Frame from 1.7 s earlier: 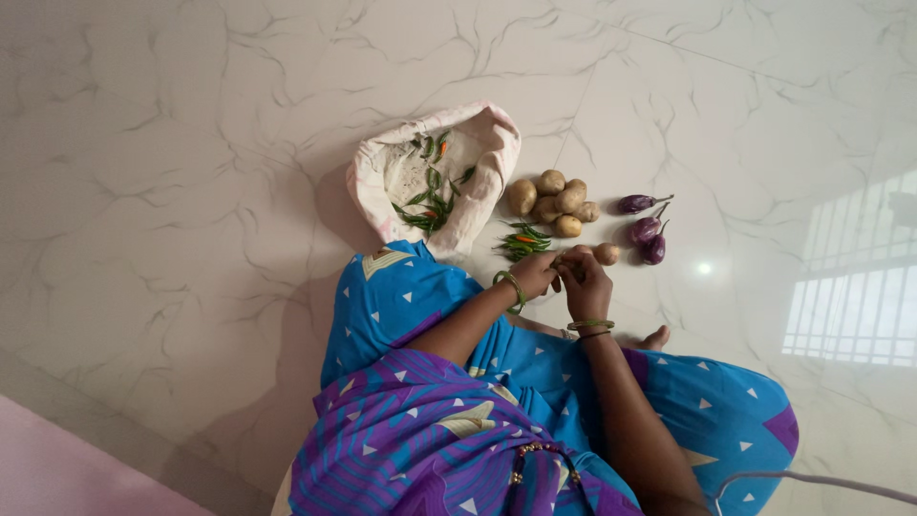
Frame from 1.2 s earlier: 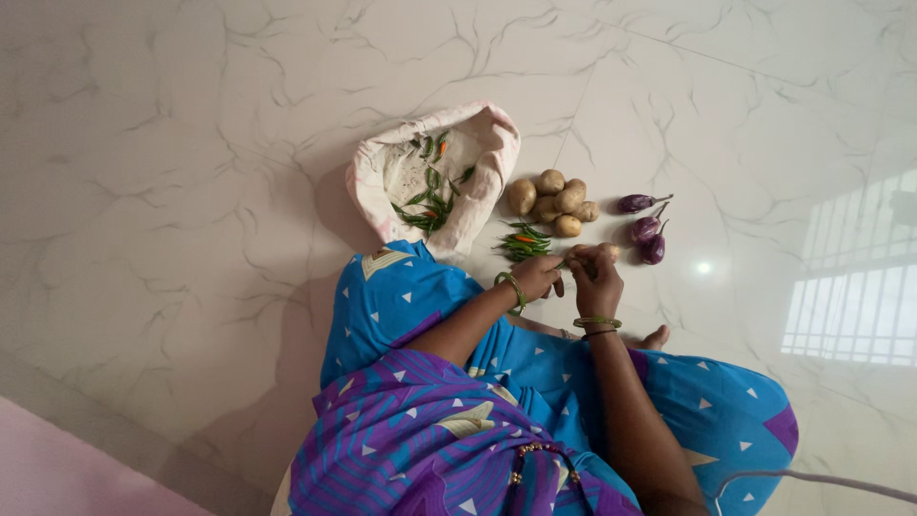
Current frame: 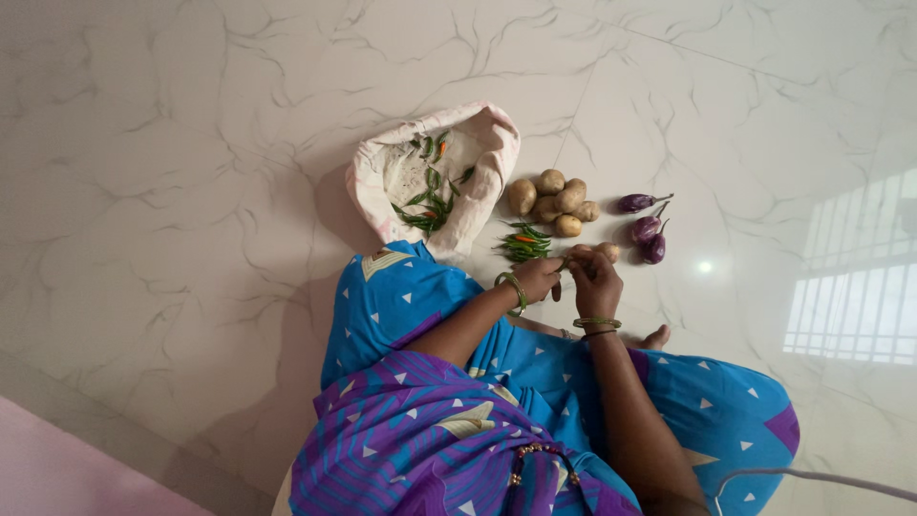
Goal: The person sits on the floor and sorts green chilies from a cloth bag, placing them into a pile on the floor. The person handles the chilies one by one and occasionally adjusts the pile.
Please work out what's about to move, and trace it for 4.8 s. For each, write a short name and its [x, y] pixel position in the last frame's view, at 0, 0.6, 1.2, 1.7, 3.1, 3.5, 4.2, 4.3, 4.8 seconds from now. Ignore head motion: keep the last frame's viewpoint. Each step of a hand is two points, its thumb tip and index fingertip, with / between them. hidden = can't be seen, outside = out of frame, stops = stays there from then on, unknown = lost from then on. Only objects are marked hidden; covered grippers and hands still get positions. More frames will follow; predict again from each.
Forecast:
left hand: [557, 275]/[562, 278] [551, 266]/[561, 250] [551, 268]/[563, 273] [554, 262]/[556, 258] [553, 265]/[566, 251] [561, 268]/[567, 271] [561, 273]/[564, 273] stops

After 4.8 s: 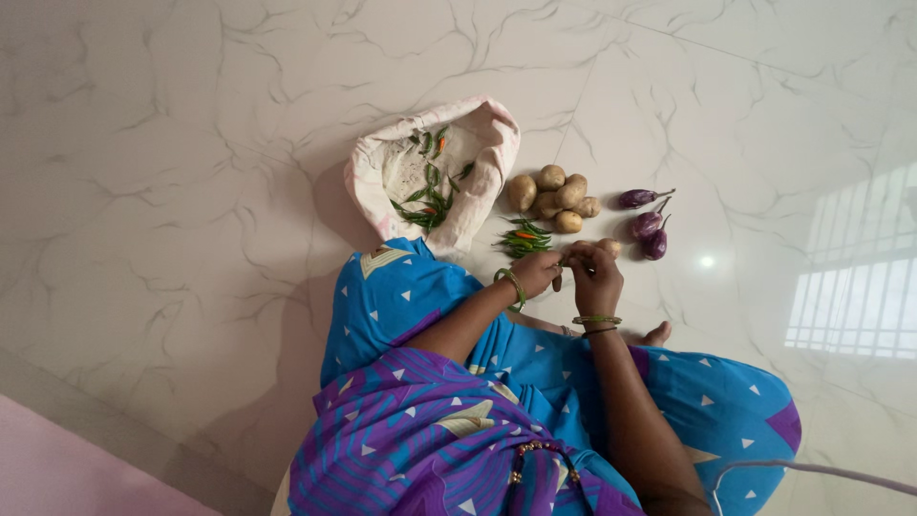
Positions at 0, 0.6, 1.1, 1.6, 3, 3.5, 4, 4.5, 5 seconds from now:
left hand: [562, 268]/[561, 273] [563, 267]/[576, 253] [559, 264]/[574, 254] [547, 258]/[547, 263] [531, 253]/[532, 249] [547, 256]/[545, 255] [525, 242]/[526, 243] [517, 231]/[509, 221] [407, 178]/[401, 173]
right hand: [574, 259]/[577, 251] [578, 257]/[582, 249] [574, 259]/[574, 251] [557, 263]/[553, 256] [571, 260]/[575, 256] [558, 263]/[560, 255] [582, 250]/[587, 245] [578, 255]/[582, 248] [564, 268]/[567, 258]

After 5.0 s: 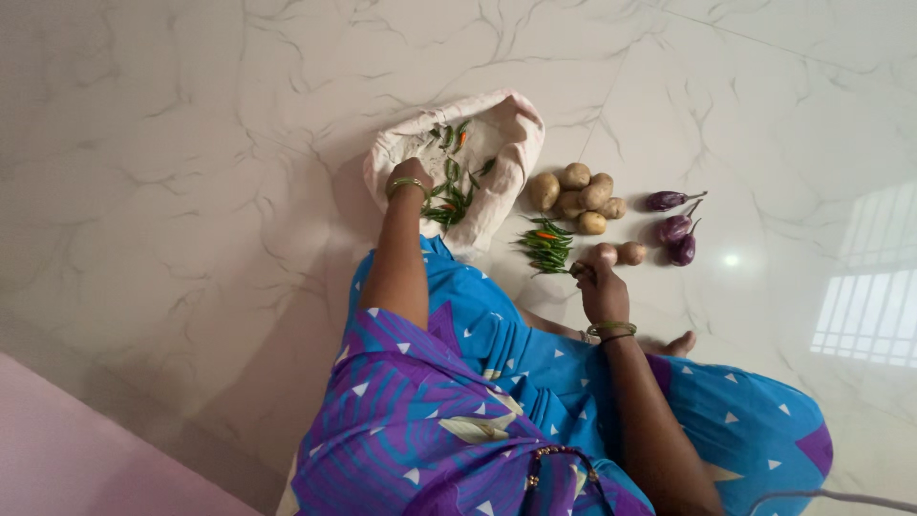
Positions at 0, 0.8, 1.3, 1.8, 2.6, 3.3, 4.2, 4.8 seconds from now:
handful of green chilies: hidden [439, 139] [429, 138] [435, 129] [557, 259] [566, 261] stops
left hand: [424, 176]/[418, 171] [459, 155]/[450, 152] [438, 149]/[439, 139] [447, 134]/[441, 125] [555, 260]/[555, 257] [566, 264]/[569, 270] stops

